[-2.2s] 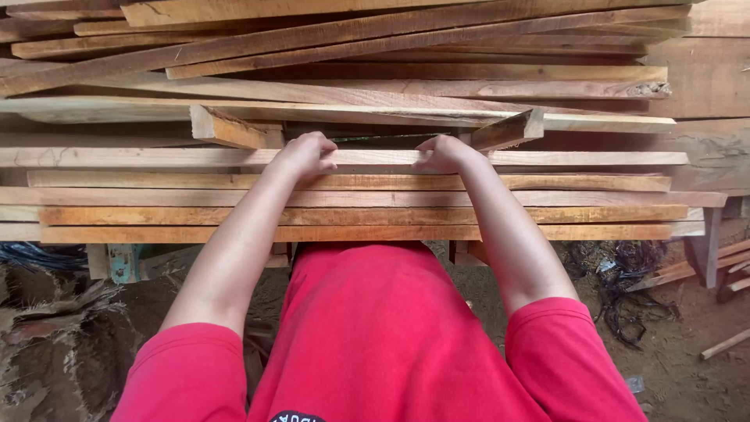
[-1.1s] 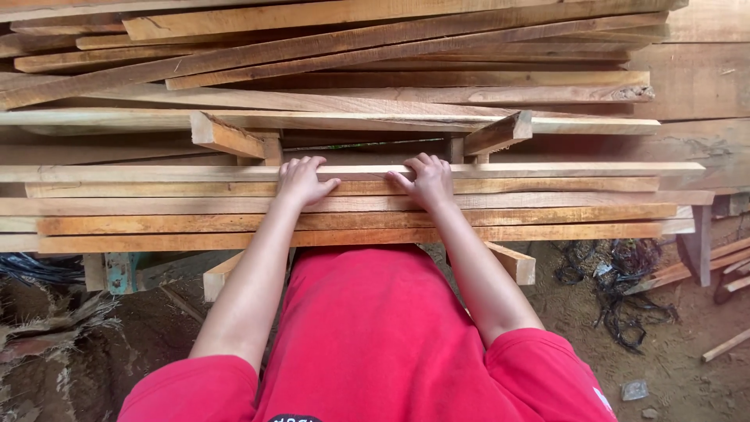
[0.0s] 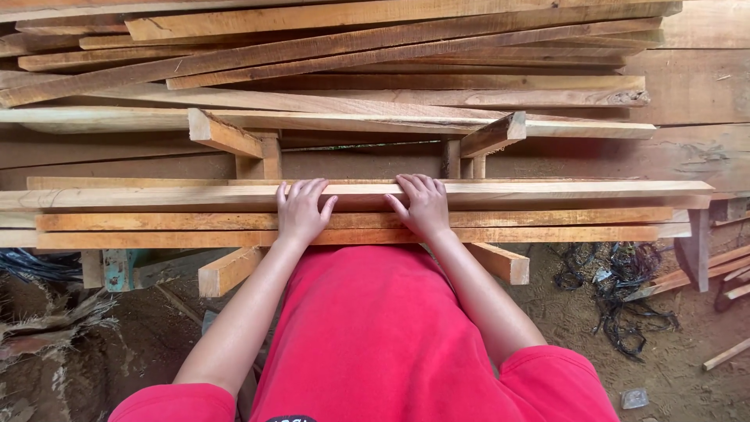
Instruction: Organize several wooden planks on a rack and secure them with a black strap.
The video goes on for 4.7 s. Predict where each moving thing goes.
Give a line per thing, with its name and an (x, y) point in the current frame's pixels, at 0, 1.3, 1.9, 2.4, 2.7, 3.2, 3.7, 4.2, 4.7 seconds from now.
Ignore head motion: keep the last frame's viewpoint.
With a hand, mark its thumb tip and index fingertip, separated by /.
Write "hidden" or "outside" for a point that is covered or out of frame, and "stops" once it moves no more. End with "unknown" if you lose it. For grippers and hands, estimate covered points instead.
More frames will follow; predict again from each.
left hand: (334, 199)/(327, 183) (337, 212)/(334, 199) (337, 210)/(335, 194) (339, 212)/(334, 196) (340, 210)/(336, 196) (341, 190)/(330, 178) (336, 186)/(328, 182) (315, 146)/(303, 113) (305, 120)/(293, 93)
right hand: (388, 197)/(396, 178) (389, 210)/(394, 198) (390, 209)/(389, 201) (387, 212)/(387, 196) (387, 209)/(387, 197) (386, 186)/(394, 176) (386, 186)/(394, 179) (396, 146)/(408, 114) (409, 126)/(423, 96)

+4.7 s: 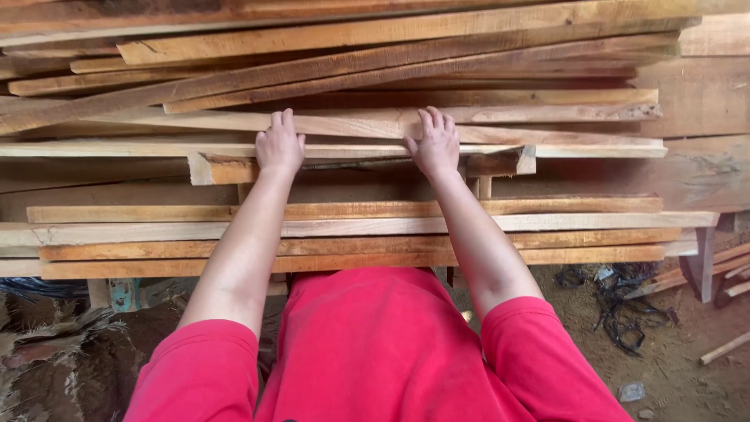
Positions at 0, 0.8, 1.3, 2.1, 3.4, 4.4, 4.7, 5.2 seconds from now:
pale yellowish wooden plank: (334, 150) (349, 134) (366, 113) (360, 186) (343, 206) (350, 220) stops
left hand: (301, 139)/(289, 113) (308, 145)/(303, 130) (315, 117)/(310, 90) (352, 188)/(347, 181) (331, 193)/(321, 192) (345, 218)/(324, 203) (343, 217)/(327, 201) (346, 224)/(329, 199)
right hand: (407, 143)/(420, 112) (395, 143)/(400, 129) (433, 115)/(436, 91) (410, 184)/(418, 178) (393, 200)/(406, 190) (386, 217)/(402, 200) stops

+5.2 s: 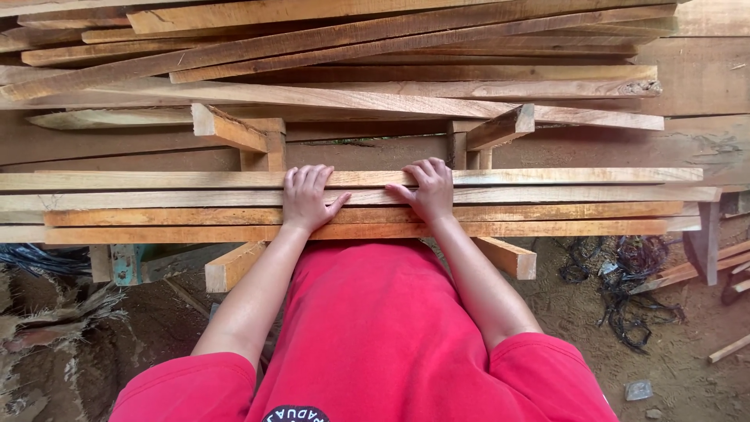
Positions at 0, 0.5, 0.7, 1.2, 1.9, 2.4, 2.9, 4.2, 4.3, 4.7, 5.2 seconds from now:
long pale wooden plank: (354, 197) (354, 197) (354, 197) (354, 197) (354, 197) (354, 197) (354, 197) (347, 173) (346, 170) (351, 175) (351, 195)
pale yellowish wooden plank: (347, 178) (347, 179) (348, 179) (346, 178) (344, 178) (339, 172) (340, 173) (337, 152) stops
left hand: (348, 194)/(332, 168) (367, 244)/(359, 195) (351, 241)/(363, 199) (351, 242)/(359, 205) (357, 238)/(355, 201) (355, 234)/(354, 197) (357, 232)/(353, 198) (356, 239)/(354, 187) (355, 237)/(355, 185) (357, 195)/(343, 167) (347, 206)/(341, 188)
right hand: (387, 185)/(403, 171) (388, 186)/(402, 170) (376, 189)/(382, 169) (365, 206)/(367, 167) (365, 199)/(368, 167) (369, 199)/(371, 165) (367, 196)/(369, 165) (367, 182)/(367, 162) (368, 181)/(368, 161) (370, 182)/(371, 166) (370, 203)/(371, 185)

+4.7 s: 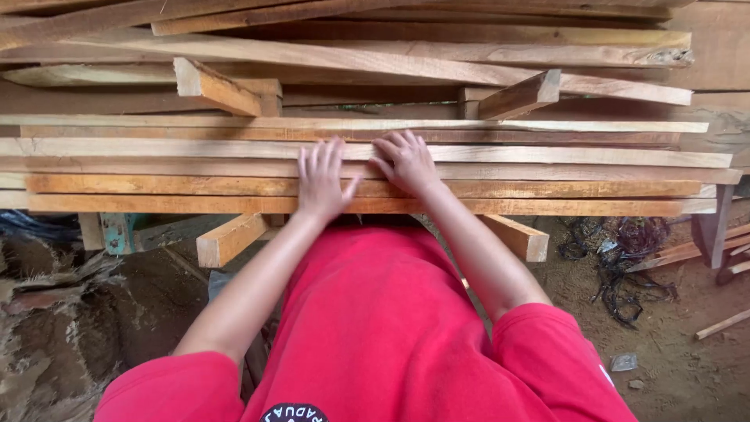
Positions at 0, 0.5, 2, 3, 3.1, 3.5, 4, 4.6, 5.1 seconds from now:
long pale wooden plank: (354, 151) (353, 172) (359, 173) (352, 172) stops
pale yellowish wooden plank: (345, 123) (345, 123) (349, 126) (347, 144) stops
left hand: (360, 173)/(345, 142) (349, 184)/(342, 165) (364, 172)/(357, 164) (363, 168)/(365, 161) (361, 168)/(363, 156) (363, 162)/(355, 140) (346, 141)/(342, 150) (358, 144)/(347, 145) (373, 212)/(356, 144)
right hand: (374, 159)/(375, 143) (374, 182)/(375, 163) (363, 141)/(394, 125) (363, 155)/(375, 135) (367, 158)/(378, 140) (369, 160)/(377, 144) (368, 154)/(372, 144) (365, 155)/(374, 143) (373, 154)/(383, 147)

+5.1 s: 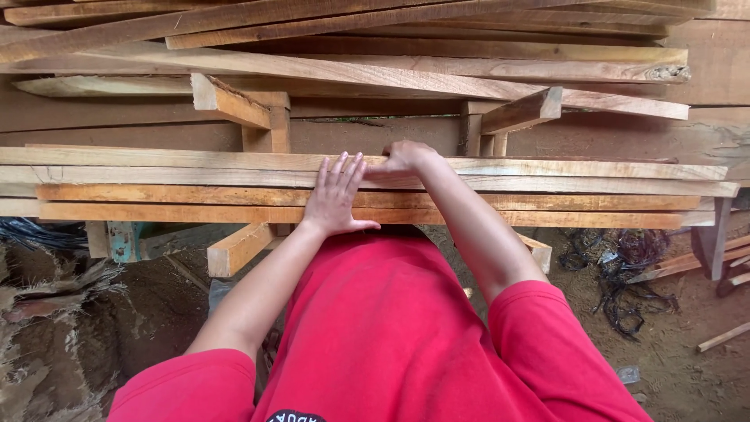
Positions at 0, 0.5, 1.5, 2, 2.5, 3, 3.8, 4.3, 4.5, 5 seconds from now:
long pale wooden plank: (361, 181) (361, 181) (361, 181) (361, 181) (361, 181) (361, 181) (361, 181) (361, 181) (361, 181) (387, 195)
left hand: (378, 227)/(362, 160) (374, 229)/(366, 165) (375, 228)/(366, 166) (372, 224)/(368, 162) (371, 225)/(368, 165) (452, 201)/(447, 174) (512, 184)/(489, 158) (608, 189)/(585, 168) (623, 190)/(606, 173) (620, 194)/(608, 176)
right hand: (379, 169)/(388, 162) (370, 173)/(384, 163) (366, 175)/(379, 152) (370, 184)/(393, 152) (370, 197)/(393, 152) (568, 184)/(575, 166) (553, 201)/(582, 164) (612, 198)/(635, 169) (642, 193)/(663, 168) (698, 189)/(682, 190)

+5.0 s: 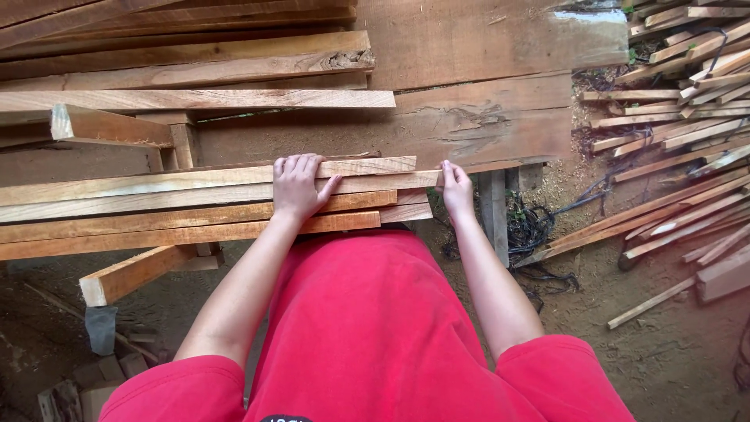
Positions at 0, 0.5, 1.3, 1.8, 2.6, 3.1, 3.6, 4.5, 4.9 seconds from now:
right hand: (446, 161)/(439, 164) (442, 159)/(429, 165) (435, 158)/(434, 164) (423, 161)/(420, 165) (424, 159)/(417, 182) (437, 168)/(421, 177) (422, 167)/(414, 168) (427, 168)/(414, 165) (421, 163)/(410, 159)

